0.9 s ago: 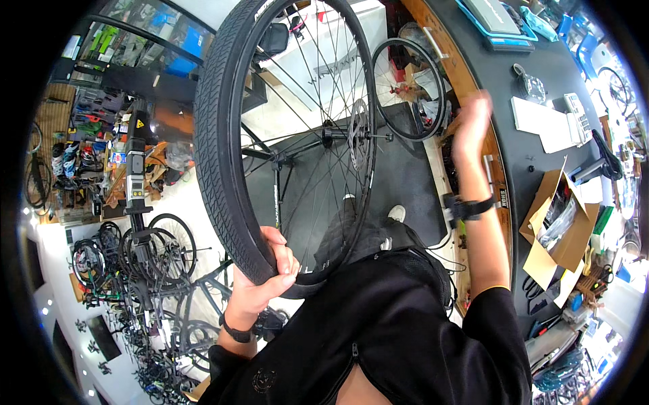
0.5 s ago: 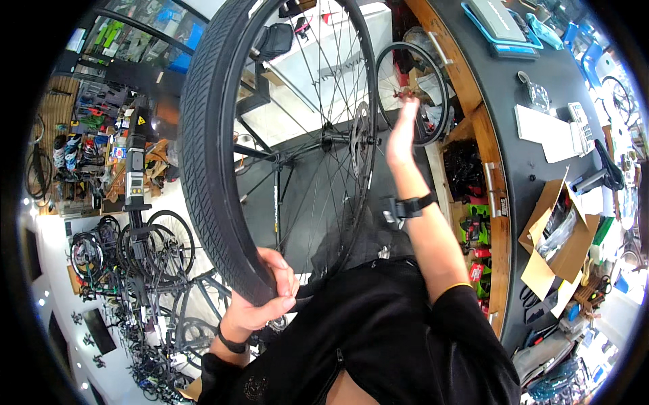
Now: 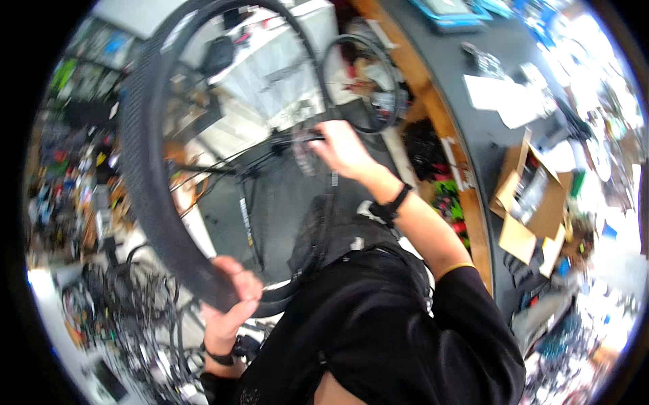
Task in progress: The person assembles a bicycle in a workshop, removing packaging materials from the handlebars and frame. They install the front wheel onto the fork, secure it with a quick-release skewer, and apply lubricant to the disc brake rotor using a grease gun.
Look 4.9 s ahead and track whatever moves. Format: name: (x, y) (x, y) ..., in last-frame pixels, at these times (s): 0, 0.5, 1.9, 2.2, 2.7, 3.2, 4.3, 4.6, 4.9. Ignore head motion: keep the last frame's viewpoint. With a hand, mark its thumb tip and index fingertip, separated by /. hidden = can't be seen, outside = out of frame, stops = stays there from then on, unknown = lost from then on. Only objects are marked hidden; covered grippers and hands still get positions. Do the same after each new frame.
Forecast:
black bicycle wheel with treaded tire and disc rotor: (243, 152) (299, 127) (326, 189) stops
quick-release skewer: (315, 138) (379, 132) (429, 164) (358, 207) (400, 165) (391, 158) (334, 146) (302, 137) (271, 148)
left hand: (255, 306)/(232, 264) (252, 251)/(239, 208) (318, 179)/(311, 164) (347, 169)/(354, 149) (349, 169)/(358, 158) (350, 165)/(357, 153) (337, 147)/(349, 129) (297, 143)/(303, 129) (272, 153)/(272, 137)
right hand: (316, 144)/(319, 129) (405, 133)/(405, 132) (450, 136)/(451, 138) (357, 162)/(356, 162) (461, 135)/(463, 140) (436, 121)/(445, 122) (439, 127)/(460, 120) (488, 144)/(505, 142) (497, 142)/(505, 140)

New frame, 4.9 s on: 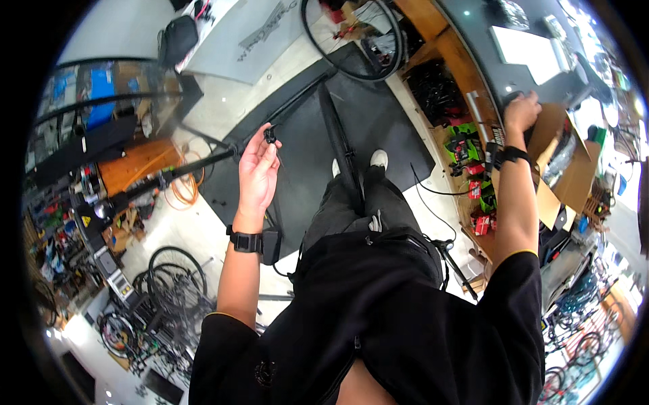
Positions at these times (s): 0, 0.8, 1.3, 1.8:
quick-release skewer: (271, 140) (294, 176) (324, 175) (333, 172)
left hand: (273, 146)/(267, 125) (285, 176)/(284, 176) (316, 176)/(315, 175) (321, 173)/(321, 173)
right hand: (521, 93)/(529, 91) (531, 83)/(532, 85) (415, 124)/(411, 126) (367, 146)/(369, 147)

